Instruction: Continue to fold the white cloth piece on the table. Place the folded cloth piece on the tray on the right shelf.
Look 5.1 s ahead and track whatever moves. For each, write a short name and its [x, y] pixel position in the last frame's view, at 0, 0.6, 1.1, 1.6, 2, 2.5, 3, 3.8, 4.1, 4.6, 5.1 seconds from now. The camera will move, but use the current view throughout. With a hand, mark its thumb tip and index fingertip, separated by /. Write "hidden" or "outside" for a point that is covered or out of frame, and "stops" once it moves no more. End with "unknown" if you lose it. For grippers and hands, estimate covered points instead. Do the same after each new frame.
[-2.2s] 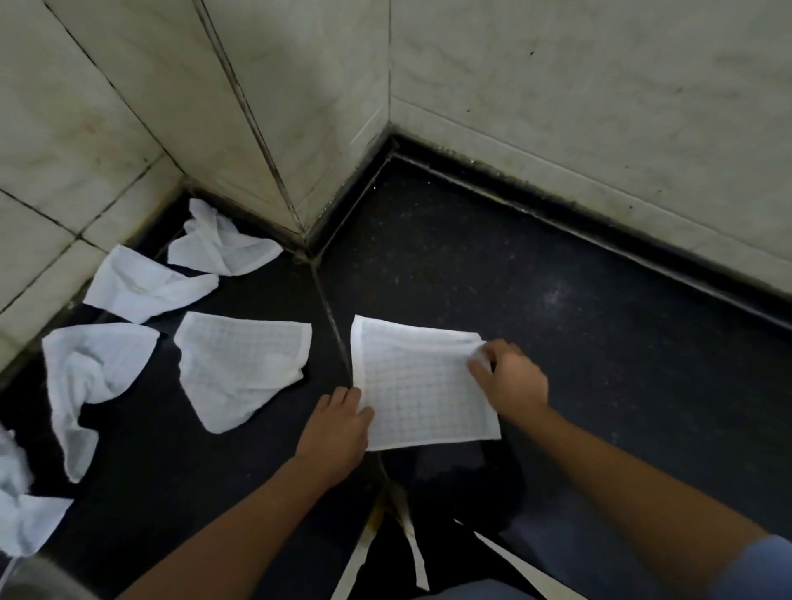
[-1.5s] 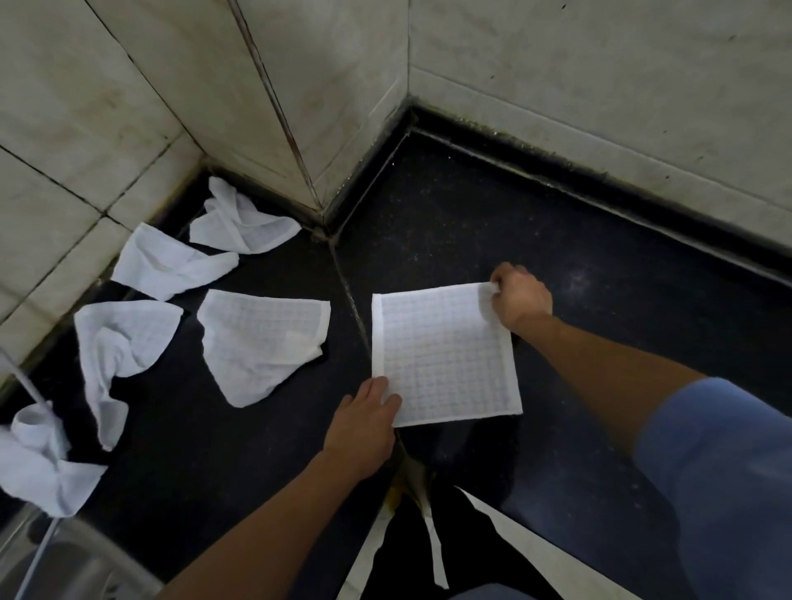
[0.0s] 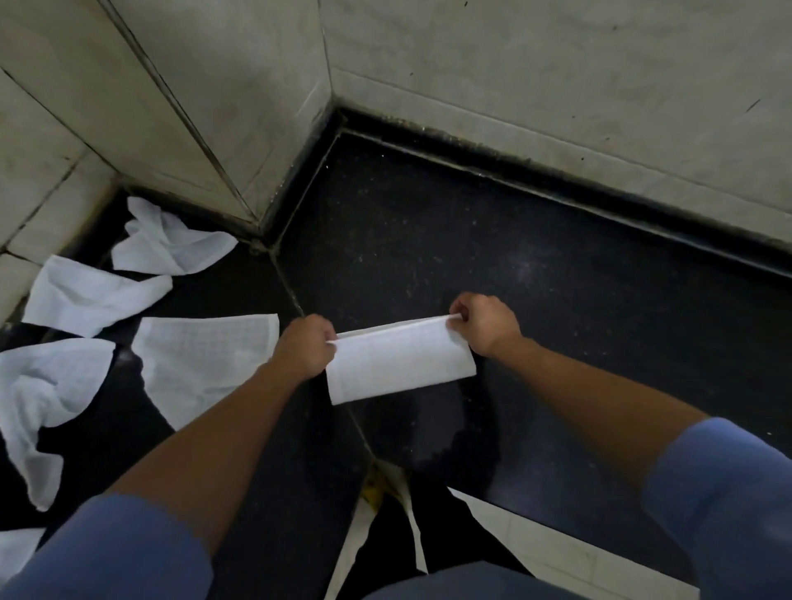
white cloth: [401, 361] [394, 354] [397, 356] [344, 367] [345, 366] [354, 361] [355, 371] [747, 563] outside outside outside
left hand: [332, 344]/[334, 343] [352, 390]/[344, 392] [338, 380]/[342, 363] [290, 420]/[292, 402] [282, 428]/[283, 415] [333, 381]/[337, 349] [282, 462]/[279, 439] [526, 434]/[521, 417] outside outside outside
right hand: [452, 317]/[453, 315] [443, 375]/[448, 375] [454, 346]/[465, 333] [361, 353]/[367, 348] [323, 369]/[336, 370] [381, 373]/[381, 340] [348, 349]/[350, 339] [710, 483]/[709, 464] outside outside unknown

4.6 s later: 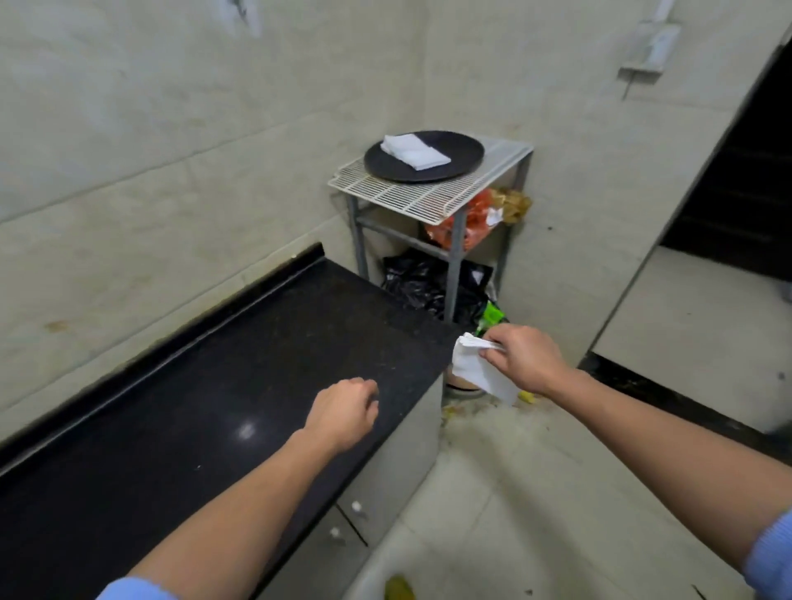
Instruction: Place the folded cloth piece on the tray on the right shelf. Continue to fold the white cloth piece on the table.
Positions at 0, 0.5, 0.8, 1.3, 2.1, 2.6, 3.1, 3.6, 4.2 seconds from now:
white cloth: [479, 367] [493, 199] [462, 142] [431, 131] [431, 138] [451, 132] hidden hidden hidden
left hand: [375, 398]/[375, 396] [422, 233]/[422, 233] [410, 186]/[409, 190] [406, 165]/[404, 168] [409, 178]/[404, 174] [367, 282]/[360, 288] [270, 599]/outside outside unknown
right hand: [482, 348]/[482, 344] [504, 184]/[502, 185] [470, 122]/[466, 122] [423, 128]/[427, 128] [417, 163]/[406, 153] [377, 225]/[368, 227] [255, 452]/[247, 451] outside outside

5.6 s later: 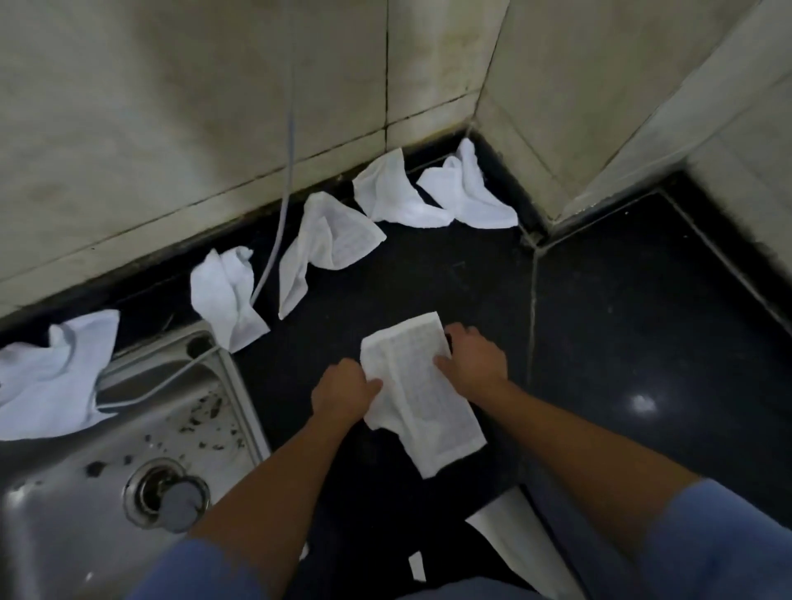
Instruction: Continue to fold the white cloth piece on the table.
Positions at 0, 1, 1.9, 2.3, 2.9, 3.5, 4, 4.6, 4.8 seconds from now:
white cloth: [418, 390] [399, 369] [392, 397] [393, 390] [394, 390] [401, 390] stops
left hand: [381, 379]/[362, 387] [340, 353]/[325, 346] [339, 444]/[316, 427] [323, 359]/[308, 367] [370, 493]/[369, 475] [333, 382]/[336, 377] [344, 382]/[341, 366] [339, 439]/[340, 412] [335, 438]/[332, 412]
right hand: [440, 350]/[447, 333] [456, 353]/[458, 339] [456, 446]/[445, 426] [436, 385]/[420, 348] [464, 456]/[467, 448] [454, 361]/[466, 364] [457, 376]/[452, 354] [455, 378]/[469, 358] [458, 371]/[465, 372]

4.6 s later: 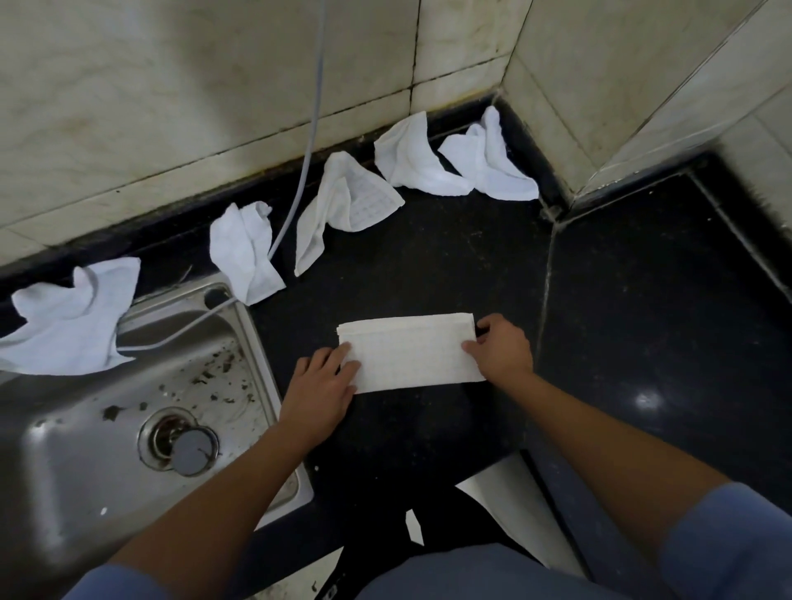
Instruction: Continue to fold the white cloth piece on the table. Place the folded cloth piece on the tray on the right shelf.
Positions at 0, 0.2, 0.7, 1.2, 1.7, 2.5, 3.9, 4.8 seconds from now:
white cloth: [411, 353] [413, 351] [367, 358] [374, 356] [369, 351] outside hidden hidden
left hand: [347, 395]/[350, 370] [344, 393]/[343, 368] [293, 401]/[287, 383] [345, 418]/[349, 389] [309, 425]/[311, 405] [515, 475]/[523, 448] unknown
right hand: [466, 344]/[480, 327] [469, 336]/[475, 339] [333, 357]/[351, 366] [379, 343]/[382, 312] [373, 346]/[385, 335] [710, 597]/[726, 575] unknown

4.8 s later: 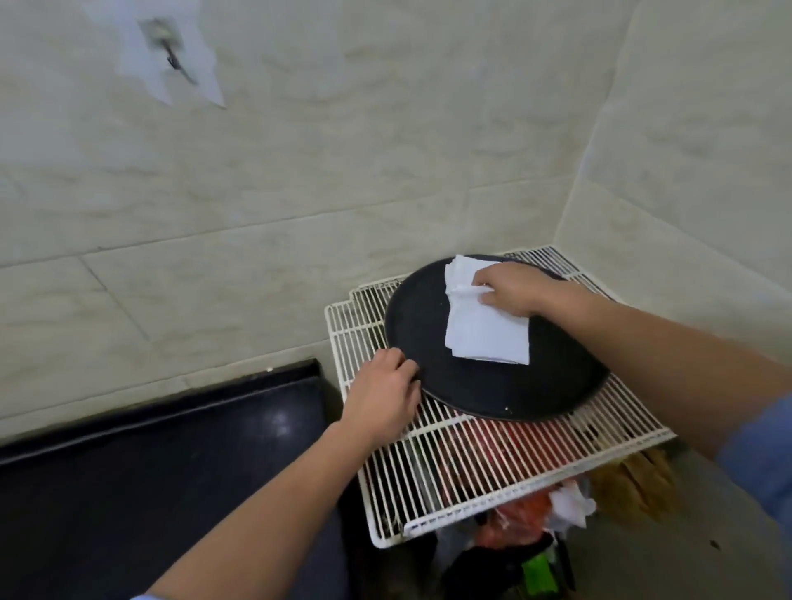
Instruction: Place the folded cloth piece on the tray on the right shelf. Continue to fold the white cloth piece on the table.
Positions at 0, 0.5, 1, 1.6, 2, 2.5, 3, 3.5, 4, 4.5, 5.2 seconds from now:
white cloth: [486, 328] [479, 328] [481, 361] hidden hidden hidden hidden hidden hidden hidden hidden
left hand: [418, 379]/[416, 371] [418, 392]/[415, 371] [160, 546]/[157, 534] unknown
right hand: [482, 295]/[476, 291] [455, 330]/[455, 302] [255, 409]/[262, 386] outside unknown

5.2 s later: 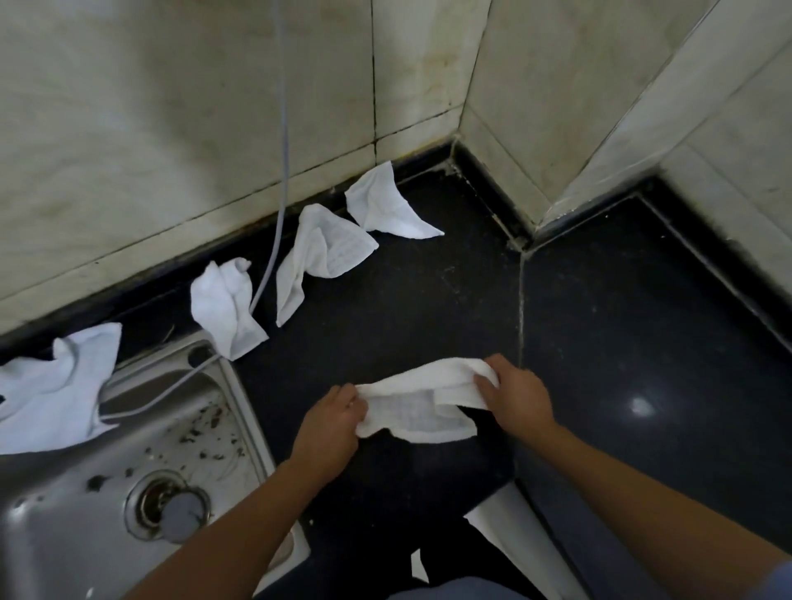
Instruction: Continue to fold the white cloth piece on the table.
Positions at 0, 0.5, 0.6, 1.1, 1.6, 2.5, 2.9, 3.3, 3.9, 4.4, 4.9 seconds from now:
white cloth: [423, 398] [421, 410] [411, 399] [414, 367] [413, 423] [411, 398] [412, 397] [414, 398] [403, 388] [408, 389] [378, 397]
left hand: [346, 440]/[356, 428] [361, 409]/[358, 404] [354, 398]/[352, 396] [405, 393]/[390, 415] [358, 426]/[344, 421] [406, 466]/[398, 457] [389, 479]/[391, 472] [353, 420]/[355, 416] [368, 393]/[362, 388] [349, 444]/[352, 428] [307, 427]/[307, 417]
right hand: [478, 375]/[485, 373] [444, 380]/[447, 380] [455, 350]/[454, 350] [464, 391]/[482, 397] [469, 385]/[483, 378] [495, 470]/[481, 447] [490, 445]/[491, 446] [478, 374]/[476, 366] [442, 380]/[439, 371] [464, 373]/[475, 356] [392, 383]/[397, 368]

